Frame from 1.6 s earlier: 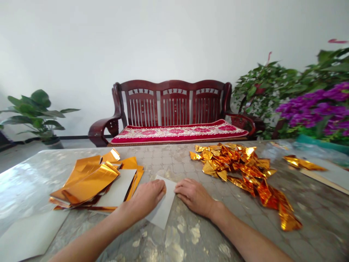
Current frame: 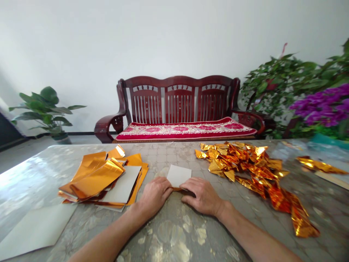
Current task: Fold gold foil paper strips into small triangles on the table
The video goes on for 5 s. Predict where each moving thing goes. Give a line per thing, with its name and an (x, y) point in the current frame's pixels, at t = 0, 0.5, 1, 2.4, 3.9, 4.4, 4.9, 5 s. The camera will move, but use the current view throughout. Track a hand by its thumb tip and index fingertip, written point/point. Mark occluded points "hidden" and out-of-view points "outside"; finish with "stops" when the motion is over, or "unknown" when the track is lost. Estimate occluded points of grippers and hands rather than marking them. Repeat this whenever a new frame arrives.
right hand: (183, 195)/(181, 190) (187, 186)/(188, 190) (188, 184)/(188, 189) (190, 183)/(191, 189) stops

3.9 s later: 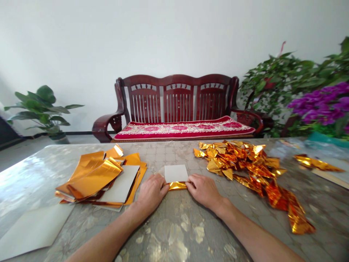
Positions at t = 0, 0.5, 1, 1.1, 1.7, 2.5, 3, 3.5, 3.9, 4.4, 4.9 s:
left hand: (167, 184)/(164, 190) (167, 184)/(164, 190) (167, 184)/(163, 190) (167, 184)/(163, 190) (167, 184)/(163, 190) (167, 185)/(163, 190) (167, 186)/(166, 186) (174, 193)/(178, 192) (181, 201)/(182, 190) (171, 197)/(173, 192) (170, 198)/(170, 199)
right hand: (188, 182)/(190, 186) (188, 182)/(190, 186) (188, 182)/(190, 186) (188, 182)/(190, 186) (188, 182)/(190, 186) (188, 182)/(190, 186) (188, 183)/(190, 186) (188, 184)/(188, 185) (186, 183)/(187, 185) (187, 183)/(188, 182) (199, 178)/(195, 180)

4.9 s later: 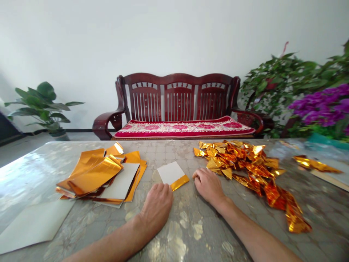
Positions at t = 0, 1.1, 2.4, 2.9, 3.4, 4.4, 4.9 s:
left hand: (170, 196)/(169, 197) (177, 195)/(186, 188) (170, 179)/(170, 183) (169, 178)/(170, 182) (169, 178)/(170, 180) (173, 185)/(173, 186) (173, 195)/(176, 192)
right hand: (198, 177)/(195, 179) (189, 175)/(186, 174) (183, 181)/(183, 185) (184, 179)/(184, 184) (184, 180)/(185, 183) (184, 181)/(184, 182) (183, 182)/(183, 178)

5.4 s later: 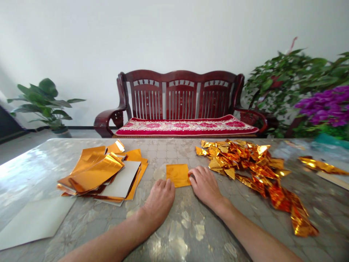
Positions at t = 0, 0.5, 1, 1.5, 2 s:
left hand: (170, 192)/(172, 191) (170, 191)/(172, 189) (170, 189)/(172, 189) (173, 185)/(172, 187) (174, 187)/(172, 186)
right hand: (192, 177)/(190, 175) (194, 176)/(188, 171) (194, 179)/(185, 178) stops

